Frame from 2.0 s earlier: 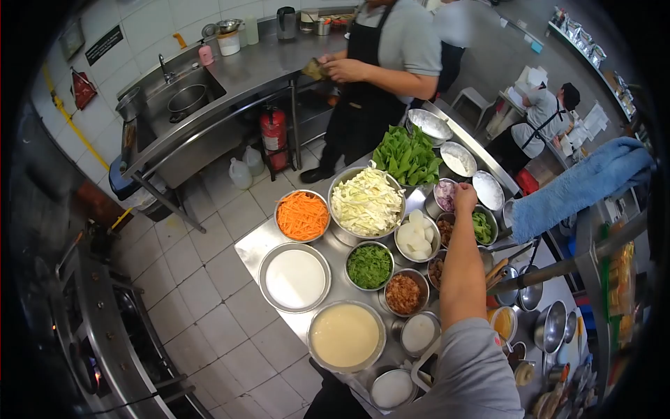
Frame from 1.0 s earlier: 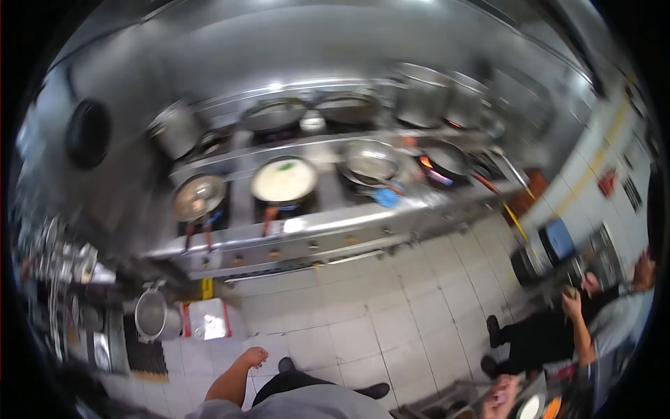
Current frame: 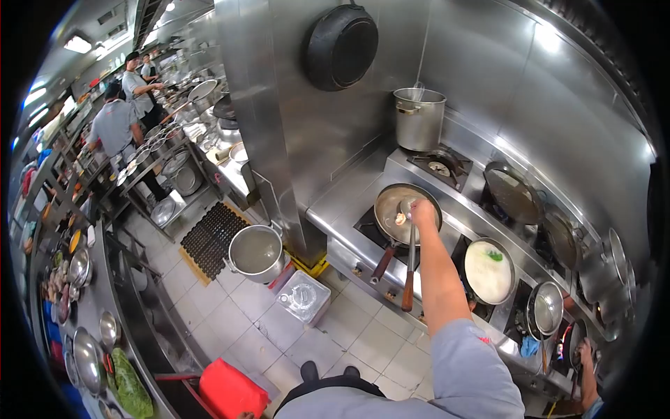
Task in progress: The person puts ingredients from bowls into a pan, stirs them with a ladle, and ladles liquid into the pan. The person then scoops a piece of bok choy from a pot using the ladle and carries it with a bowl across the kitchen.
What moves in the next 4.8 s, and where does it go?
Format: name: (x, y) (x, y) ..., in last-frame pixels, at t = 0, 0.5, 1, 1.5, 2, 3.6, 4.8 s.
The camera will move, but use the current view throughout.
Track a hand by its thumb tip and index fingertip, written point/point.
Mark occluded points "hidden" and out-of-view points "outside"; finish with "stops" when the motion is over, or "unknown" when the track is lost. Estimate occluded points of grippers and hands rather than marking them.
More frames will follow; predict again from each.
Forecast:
handful of sliced red onion: (414, 207) (410, 212) (412, 212) (423, 201) (424, 391) hidden hidden
left hand: (250, 409)/(252, 410) (262, 416)/(264, 418) (260, 410)/(262, 411) (261, 386)/(263, 387) (290, 345)/(291, 342) (383, 411)/(387, 407) (250, 379)/(250, 379)
right hand: (414, 207)/(412, 205) (410, 206)/(411, 205) (415, 200)/(414, 199) (425, 194)/(422, 193) (430, 389)/(428, 385) unknown

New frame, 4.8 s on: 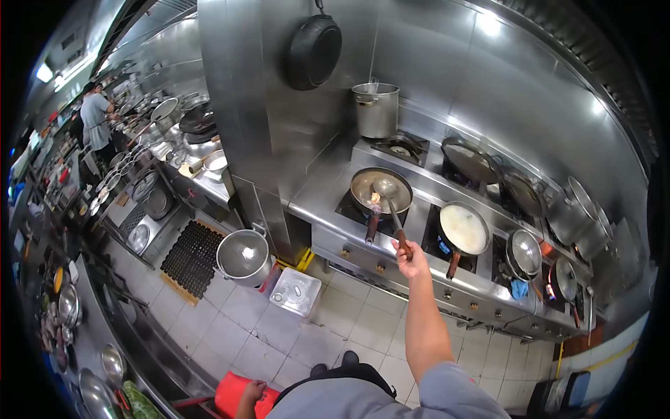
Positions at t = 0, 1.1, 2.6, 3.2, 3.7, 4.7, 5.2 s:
left hand: (265, 381)/(265, 382) (278, 353)/(278, 354) (270, 392)/(270, 393) (274, 398)/(278, 397) (259, 395)/(261, 396) (270, 411)/(273, 413) outside
right hand: (410, 236)/(400, 237) (428, 256)/(425, 245) (412, 246)/(416, 235) (404, 234)/(405, 225) (415, 245)/(421, 233) (382, 224)/(378, 227) (377, 226)/(372, 225)

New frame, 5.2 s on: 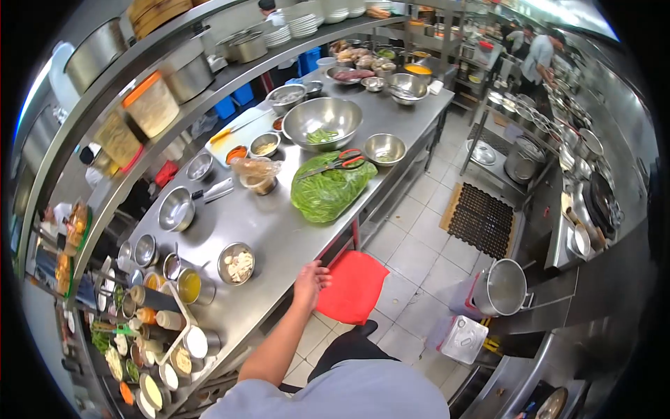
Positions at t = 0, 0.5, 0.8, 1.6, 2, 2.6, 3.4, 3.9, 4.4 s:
small steel bowl for sliced meat: (237, 263) (236, 263) (289, 256) (472, 331) (502, 312) (506, 318) (504, 334) stops
left hand: (313, 265)/(319, 263) (229, 272)/(228, 276) (277, 266)/(274, 265) (465, 322)/(463, 319) (499, 300)/(499, 297) (504, 304)/(503, 300) (503, 321)/(502, 318) stops
right hand: outside/(524, 418) outside outside outside outside outside outside outside outside

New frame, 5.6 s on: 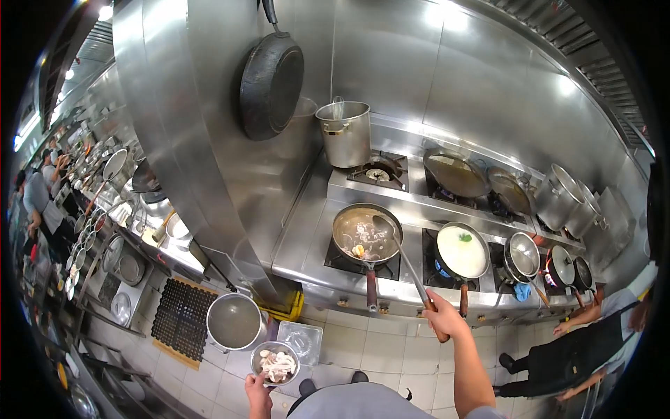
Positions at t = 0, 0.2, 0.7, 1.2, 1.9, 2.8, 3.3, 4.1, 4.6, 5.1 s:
long steel ladle with wooden handle: (412, 273) (400, 288) (401, 277) (417, 285) (427, 287) hidden hidden hidden (395, 293) (398, 260)
small steel bowl for sliced meat: (275, 363) (279, 361) (311, 316) (371, 220) (387, 210) outside outside hidden hidden hidden
left hand: (262, 372)/(258, 377) (264, 370)/(260, 373) (280, 323)/(282, 328) (341, 224)/(338, 222) (358, 215)/(358, 212) outside unknown
right hand: (427, 312)/(430, 291) (428, 319)/(425, 300) (405, 311)/(410, 293) (428, 333)/(432, 312) (442, 332)/(444, 311) (414, 301)/(411, 286) unknown

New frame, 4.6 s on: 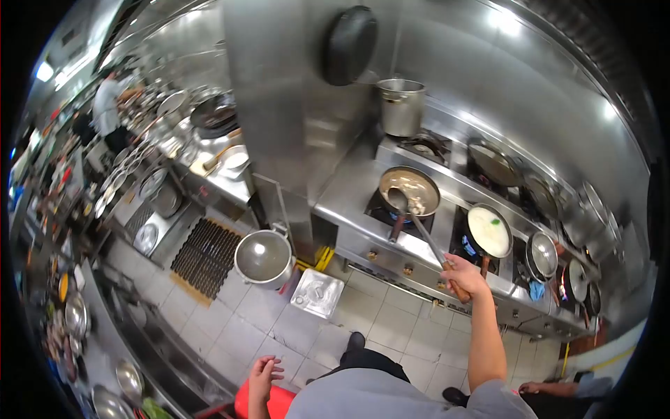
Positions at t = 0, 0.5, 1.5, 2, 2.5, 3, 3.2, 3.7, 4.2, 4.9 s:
long steel ladle with wooden handle: (428, 241) (433, 221) (432, 223) (414, 240) (429, 217) (426, 220) (428, 227) (427, 236) (425, 227) (424, 226)
left hand: (271, 359)/(273, 355) (376, 247)/(379, 248) (390, 226)/(389, 231) stops
right hand: (443, 274)/(445, 254) (431, 246)/(438, 234) (425, 255)/(435, 243) (427, 279)/(430, 263) (427, 247)/(437, 233) (429, 246)/(436, 232) (447, 257)/(444, 239) (429, 265)/(434, 254) (435, 263)/(438, 247) (425, 257)/(434, 242)

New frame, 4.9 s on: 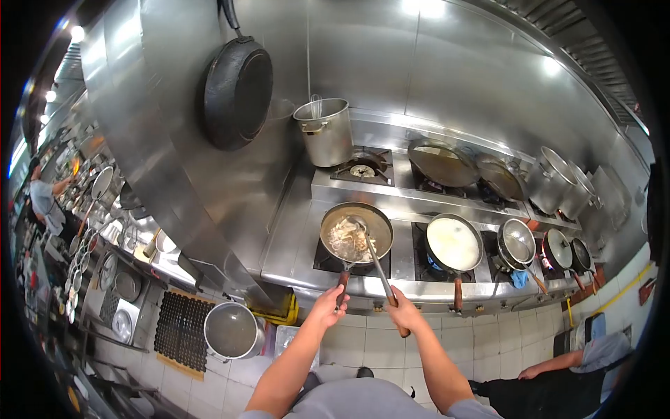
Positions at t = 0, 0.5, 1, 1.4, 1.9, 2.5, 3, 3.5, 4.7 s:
long steel ladle with wooden handle: (380, 272) (384, 278) (392, 279) (383, 292) (371, 275) (385, 277) (377, 289) (395, 280) (390, 299)
right hand: (389, 306)/(395, 285) (393, 315)/(397, 295) (424, 309)/(418, 286) (390, 325)/(397, 306) (386, 307)/(386, 287) (387, 310)/(396, 290) (399, 326)/(398, 306) (404, 314)/(406, 291) (412, 332)/(408, 311)

